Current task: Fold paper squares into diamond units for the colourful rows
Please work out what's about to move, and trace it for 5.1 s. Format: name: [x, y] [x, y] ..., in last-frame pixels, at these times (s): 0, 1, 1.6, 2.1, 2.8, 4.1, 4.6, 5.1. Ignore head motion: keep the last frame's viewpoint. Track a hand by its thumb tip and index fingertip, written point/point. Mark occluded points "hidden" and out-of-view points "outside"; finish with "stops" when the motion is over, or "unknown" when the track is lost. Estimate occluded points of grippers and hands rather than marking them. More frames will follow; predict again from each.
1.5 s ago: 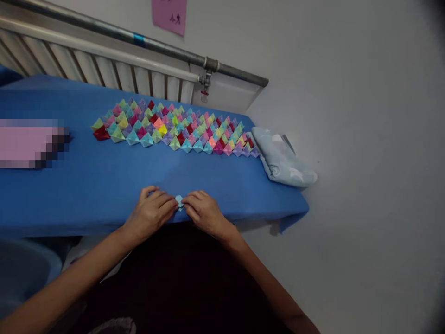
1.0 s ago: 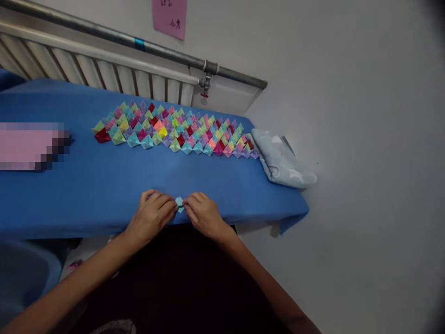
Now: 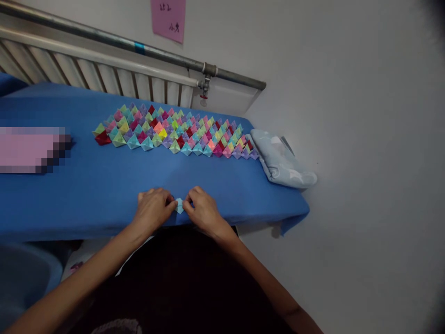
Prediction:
light blue folded paper unit: [179, 206] [180, 205] [179, 205] [178, 205] [181, 206] [185, 199] [182, 199] [181, 203]
left hand: [174, 199]/[170, 204] [168, 214]/[180, 207] [167, 213]/[178, 206] [167, 213]/[177, 206] [175, 201]/[181, 201] [186, 200]/[179, 202] [179, 199]/[179, 201] [175, 198]/[178, 203]
right hand: [186, 200]/[186, 204] [188, 201]/[186, 202] [180, 201]/[184, 200] [177, 202]/[183, 199] [188, 202]/[186, 199] [187, 203]/[191, 207] [187, 201]/[185, 205] [185, 204]/[180, 205]

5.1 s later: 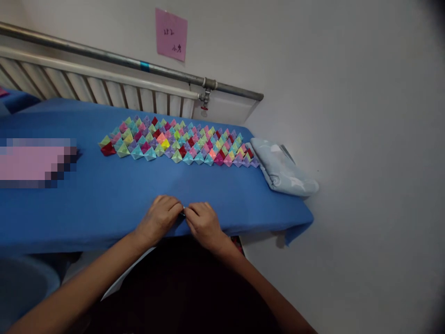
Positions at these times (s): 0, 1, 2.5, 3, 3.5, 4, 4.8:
left hand: [177, 208]/[181, 213] [177, 213]/[176, 217] [170, 220]/[184, 215] [168, 220]/[178, 214] [171, 214]/[172, 214] [171, 213]/[171, 218] [169, 228]/[177, 219]

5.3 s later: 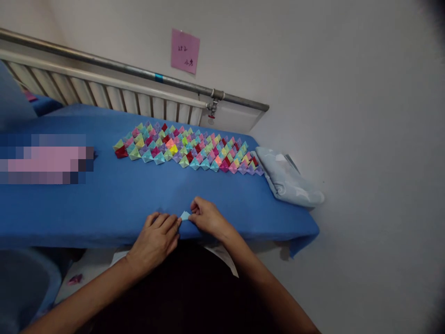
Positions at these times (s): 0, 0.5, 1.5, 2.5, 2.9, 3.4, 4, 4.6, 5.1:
light blue folded paper unit: [185, 216] [189, 216] [186, 214] [186, 220] [184, 227] [171, 166] [185, 152] [187, 156] [188, 156]
left hand: [178, 228]/[183, 220] [183, 228]/[189, 219] [183, 217]/[182, 215] [183, 222]/[181, 215] [184, 223]/[180, 228] [173, 164]/[166, 167] [186, 151]/[185, 151] [187, 153]/[185, 158] [187, 152]/[184, 158]
right hand: [192, 217]/[192, 212] [197, 216]/[196, 213] [194, 217]/[192, 215] [190, 222]/[193, 221] [186, 226]/[189, 224] [192, 187]/[192, 186] [193, 146]/[192, 150] [188, 157]/[188, 154] [189, 156]/[188, 154]

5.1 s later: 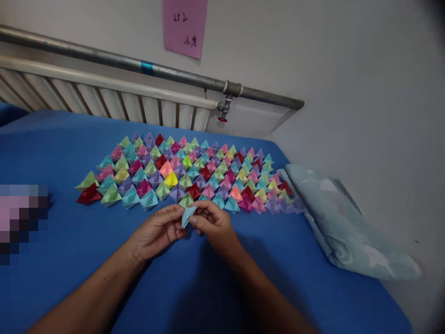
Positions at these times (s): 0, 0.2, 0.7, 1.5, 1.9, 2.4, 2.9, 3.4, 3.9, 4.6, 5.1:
light blue folded paper unit: [188, 215] [188, 215] [181, 221] [185, 217] [186, 220] [185, 224] [184, 222] [184, 218] [183, 215] [185, 224] [186, 229]
left hand: [186, 210]/[181, 216] [186, 209]/[183, 216] [186, 207]/[187, 207] [184, 208]/[183, 205] [185, 218]/[187, 218] [180, 222]/[184, 223] [177, 215]/[177, 214] [182, 219]/[182, 211] [178, 215]/[184, 207] [183, 218]/[187, 215] [185, 219]/[183, 225]
right hand: [190, 218]/[189, 208] [192, 218]/[189, 209] [195, 215]/[193, 211] [193, 217]/[191, 221] [191, 219]/[188, 225] [190, 226]/[184, 222] [192, 223]/[189, 229] [189, 225]/[186, 231] [185, 225]/[188, 234] [193, 218]/[187, 223] [191, 219]/[188, 227]

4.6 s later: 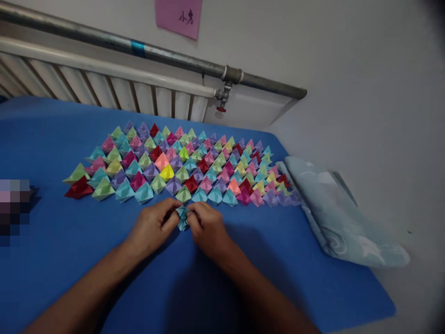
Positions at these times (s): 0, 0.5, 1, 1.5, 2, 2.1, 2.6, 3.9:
light blue folded paper unit: [182, 218] [183, 223] [185, 222] [181, 206] [179, 222] [181, 223] [184, 216] [183, 224]
left hand: [179, 211]/[184, 209] [182, 213]/[180, 219] [183, 213]/[180, 219] [180, 203]/[177, 200] [180, 216]/[186, 211] [181, 217]/[188, 213] [181, 208]/[185, 211] [182, 212]/[185, 214]
right hand: [190, 212]/[184, 217] [187, 213]/[185, 220] [190, 211]/[187, 218] [189, 213]/[187, 208] [194, 217]/[185, 213] [194, 215]/[187, 211] [191, 211]/[186, 211] [189, 213]/[187, 221]

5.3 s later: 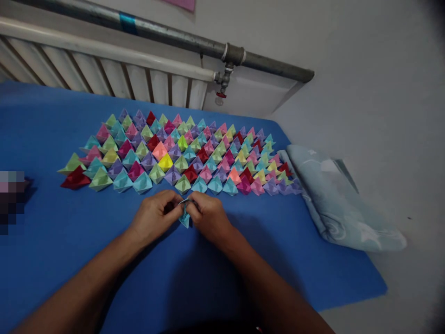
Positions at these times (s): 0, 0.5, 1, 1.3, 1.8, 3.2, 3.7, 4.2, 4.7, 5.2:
light blue folded paper unit: [185, 214] [183, 216] [184, 220] [185, 222] [185, 223] [181, 217] [177, 217] [175, 215] [180, 220] [166, 208]
left hand: [183, 203]/[182, 205] [180, 203]/[184, 195] [179, 208]/[183, 207] [180, 220]/[184, 218] [179, 219]/[181, 220] [169, 210]/[172, 205] [168, 211]/[174, 209] [171, 210]/[172, 214] [144, 211]/[145, 209] [123, 187]/[119, 195]
right hand: [190, 203]/[188, 211] [194, 207]/[194, 210] [198, 222]/[188, 221] [197, 223]/[187, 222] [194, 221]/[186, 219] [188, 225]/[186, 220] [180, 216]/[181, 216] [175, 219]/[179, 217] [199, 229]/[185, 222] [176, 214]/[171, 219]

